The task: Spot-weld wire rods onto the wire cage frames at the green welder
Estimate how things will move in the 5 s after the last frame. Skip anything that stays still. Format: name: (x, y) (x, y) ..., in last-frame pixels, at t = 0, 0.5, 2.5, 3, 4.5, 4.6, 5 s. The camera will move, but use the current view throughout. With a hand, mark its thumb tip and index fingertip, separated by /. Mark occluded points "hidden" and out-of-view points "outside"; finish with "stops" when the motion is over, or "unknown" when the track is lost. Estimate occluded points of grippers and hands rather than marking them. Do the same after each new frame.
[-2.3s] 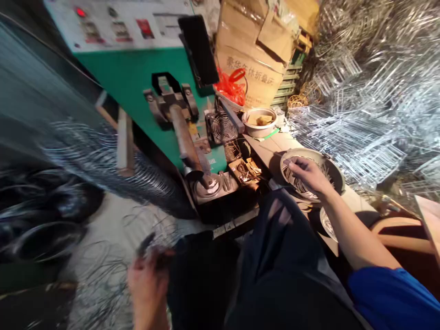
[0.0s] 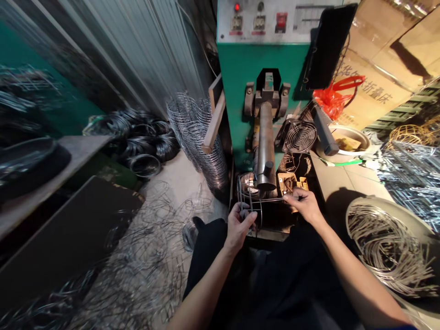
wire cage frame: (259, 202) (260, 200) (267, 216) (266, 218) (264, 212) stops
left hand: (255, 212)/(248, 209) (256, 210)/(248, 207) (259, 239)/(250, 234) (256, 240)/(248, 238) (254, 228)/(249, 225) (255, 227)/(249, 225) (256, 224)/(249, 223)
right hand: (284, 196)/(300, 204) (284, 195)/(301, 202) outside (300, 210)/(313, 222) (299, 199)/(301, 205) stops

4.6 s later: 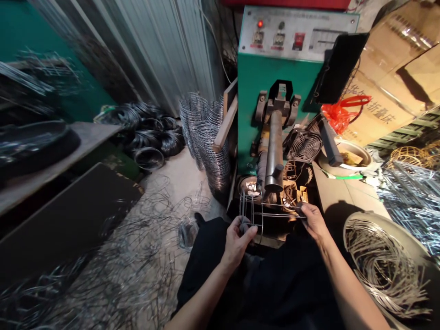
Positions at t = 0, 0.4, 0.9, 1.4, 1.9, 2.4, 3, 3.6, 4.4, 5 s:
wire cage frame: (265, 214) (264, 211) (266, 213) (253, 277) (258, 232) (262, 215) (263, 212) (265, 212) (262, 212) (262, 204)
left hand: (256, 228)/(249, 225) (257, 225)/(250, 224) (259, 224)/(252, 223) (216, 279)/(223, 231) (242, 259)/(236, 232) (252, 241)/(241, 215) (255, 236)/(244, 212) (257, 234)/(247, 210) (256, 223)/(244, 202) (258, 215)/(247, 197)

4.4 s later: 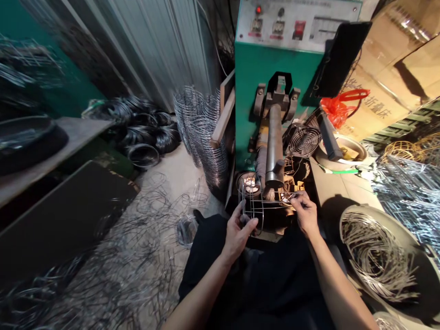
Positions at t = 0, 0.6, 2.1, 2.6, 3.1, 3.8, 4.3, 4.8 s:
wire cage frame: (262, 207) (262, 200) (268, 273) (267, 269) (268, 263) (268, 266) (269, 267) (279, 260)
left hand: (256, 219)/(243, 198) (258, 211)/(246, 193) (256, 213)/(260, 211) (252, 206)/(255, 205) (251, 201)/(254, 199) (251, 200)/(255, 200) (252, 200)/(255, 201) (254, 266)/(258, 252)
right hand: (291, 199)/(297, 209) (291, 193)/(298, 203) (281, 218)/(276, 212) (278, 210)/(275, 204) (278, 203)/(274, 201) (277, 203)/(273, 200) (279, 206)/(277, 206) (338, 254)/(331, 232)

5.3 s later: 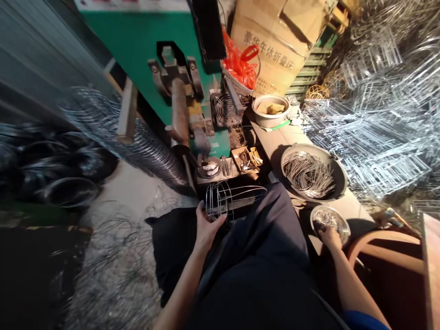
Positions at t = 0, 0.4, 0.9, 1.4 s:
wire cage frame: (228, 199) (215, 196) (199, 198) (183, 189)
left hand: (225, 214)/(207, 202) (215, 211)/(188, 198) (202, 211)/(173, 200) (189, 202)/(158, 195)
right hand: (322, 231)/(322, 232) (309, 203)/(310, 203) (221, 190)/(215, 189) (205, 181)/(202, 182)

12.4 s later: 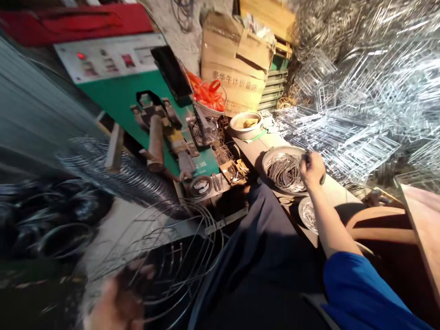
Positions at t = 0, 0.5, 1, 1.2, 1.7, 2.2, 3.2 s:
wire cage frame: hidden (220, 213) (215, 213) (206, 231) (208, 242) (194, 237) (230, 239)
right hand: (301, 161)/(301, 162) (233, 225)/(231, 216) (223, 218)/(226, 218) (263, 181)/(261, 177) (301, 204)/(306, 206) (301, 210)/(308, 217) (305, 205)/(310, 203)

